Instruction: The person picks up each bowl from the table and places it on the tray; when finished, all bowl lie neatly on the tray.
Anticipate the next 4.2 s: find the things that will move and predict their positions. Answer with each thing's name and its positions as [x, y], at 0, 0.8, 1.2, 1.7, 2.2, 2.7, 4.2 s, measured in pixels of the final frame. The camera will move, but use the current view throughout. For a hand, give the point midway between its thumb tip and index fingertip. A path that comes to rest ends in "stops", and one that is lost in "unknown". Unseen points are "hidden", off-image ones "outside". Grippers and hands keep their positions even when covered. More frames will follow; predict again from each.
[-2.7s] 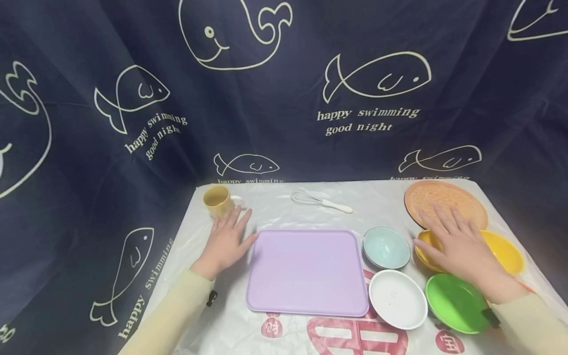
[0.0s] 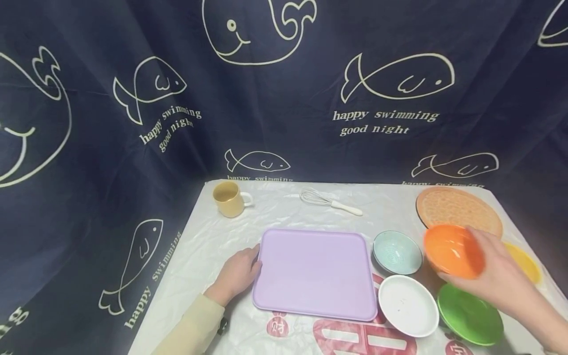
orange bowl: [454, 252] [302, 241] [281, 240] [272, 237] stops
yellow bowl: [522, 263] [522, 263] [522, 263] [522, 263] [522, 263] [522, 263] [506, 261]
right hand: [452, 247] [309, 241] [288, 240] [279, 238] [279, 237] [300, 240] [518, 257]

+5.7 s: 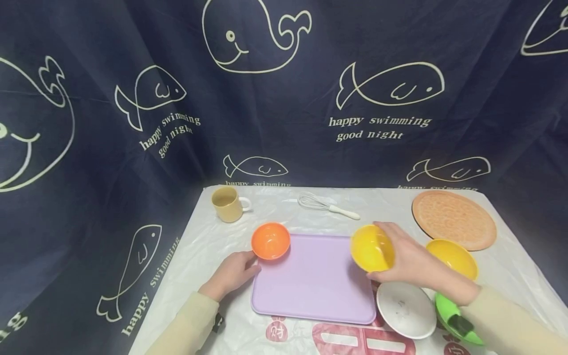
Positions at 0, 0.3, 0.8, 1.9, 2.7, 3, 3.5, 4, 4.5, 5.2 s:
yellow bowl: [373, 249] [330, 269] [292, 288] [261, 295] stops
green bowl: [459, 318] [459, 318] [459, 318] [459, 318] [459, 318] [459, 318] [459, 318] [468, 313] [468, 311] [391, 262]
right hand: [377, 250] [335, 268] [295, 289] [261, 299] [317, 288] [387, 281] [473, 303] [471, 313] [470, 310] [395, 262]

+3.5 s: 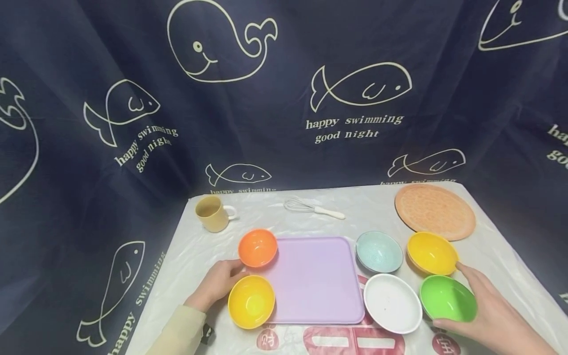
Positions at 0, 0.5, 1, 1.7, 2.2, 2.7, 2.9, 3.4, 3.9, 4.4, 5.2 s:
green bowl: [448, 302] [447, 303] [447, 302] [370, 259] [306, 250] [296, 246] stops
right hand: [453, 293] [453, 303] [452, 300] [376, 258] [313, 250] [302, 247] [300, 246] [301, 243] [367, 228] [434, 242] [434, 253]

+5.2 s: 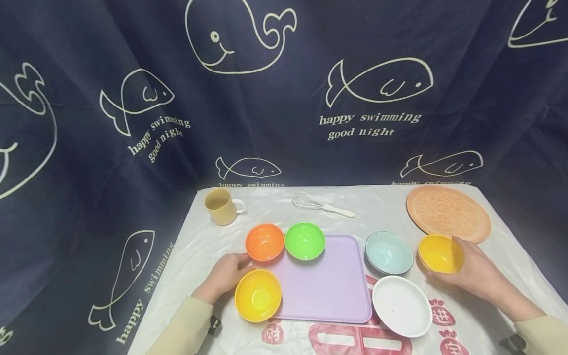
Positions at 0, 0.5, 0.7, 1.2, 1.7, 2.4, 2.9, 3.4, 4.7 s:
yellow bowl: [441, 254] [444, 248] [429, 244] [361, 262] [319, 289] [305, 296] stops
right hand: [448, 256] [450, 248] [434, 245] [366, 262] [321, 290] [307, 298] [311, 298] [365, 295] [403, 307]

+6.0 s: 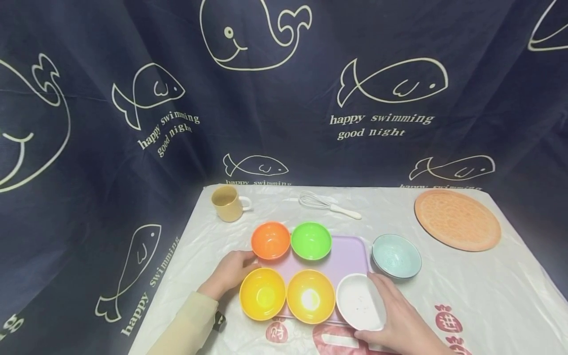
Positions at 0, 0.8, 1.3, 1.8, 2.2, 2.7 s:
right hand: [364, 306] [411, 264] [402, 258] [400, 255] [397, 251] unknown

